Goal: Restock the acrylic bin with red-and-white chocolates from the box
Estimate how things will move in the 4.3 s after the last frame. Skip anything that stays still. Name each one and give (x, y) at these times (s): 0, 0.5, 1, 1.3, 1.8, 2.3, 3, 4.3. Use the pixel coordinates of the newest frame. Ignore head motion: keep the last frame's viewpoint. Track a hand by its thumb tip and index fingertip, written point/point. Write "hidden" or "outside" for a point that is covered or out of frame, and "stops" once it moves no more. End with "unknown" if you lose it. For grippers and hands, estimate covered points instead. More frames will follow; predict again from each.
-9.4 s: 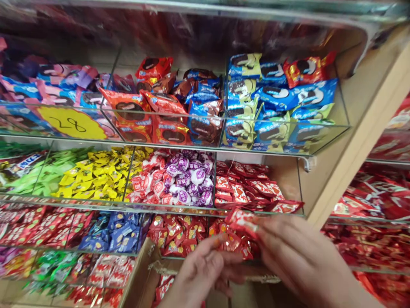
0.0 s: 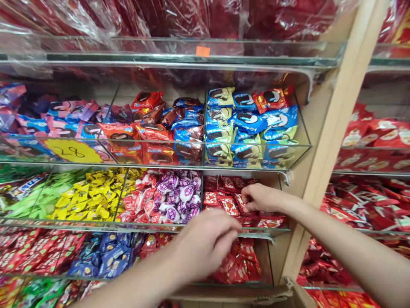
red-and-white chocolate packet: hidden hidden (255, 217) (248, 217) (245, 218) (247, 219) (246, 217) (249, 221)
left hand: (236, 236)/(241, 237) (236, 208)/(230, 205) (253, 229)/(248, 221) (240, 213)/(244, 217) (240, 228)/(247, 212) (236, 217)/(233, 221) (243, 220)/(235, 224) (238, 233)/(235, 223)
right hand: (247, 210)/(247, 205) (248, 211)/(250, 207) (258, 227)/(252, 220) (257, 218)/(257, 221) (256, 219)/(258, 224) (261, 221)/(262, 225) (251, 219)/(255, 226) (264, 225)/(255, 220)

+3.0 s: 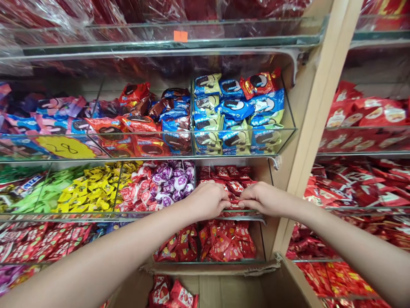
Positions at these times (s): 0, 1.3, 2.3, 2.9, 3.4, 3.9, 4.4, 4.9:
left hand: (231, 205)/(225, 208) (228, 216)/(226, 208) (221, 195)/(222, 192) (227, 194)/(227, 196) (226, 197)/(228, 189) (216, 193)/(221, 190) (227, 193)/(224, 188) (213, 199)/(219, 195)
right hand: (239, 203)/(244, 210) (252, 208)/(244, 205) (249, 201)/(249, 197) (249, 193)/(250, 195) (250, 196)/(248, 194) (232, 196)/(234, 193) (237, 193)/(234, 187) (254, 200)/(247, 197)

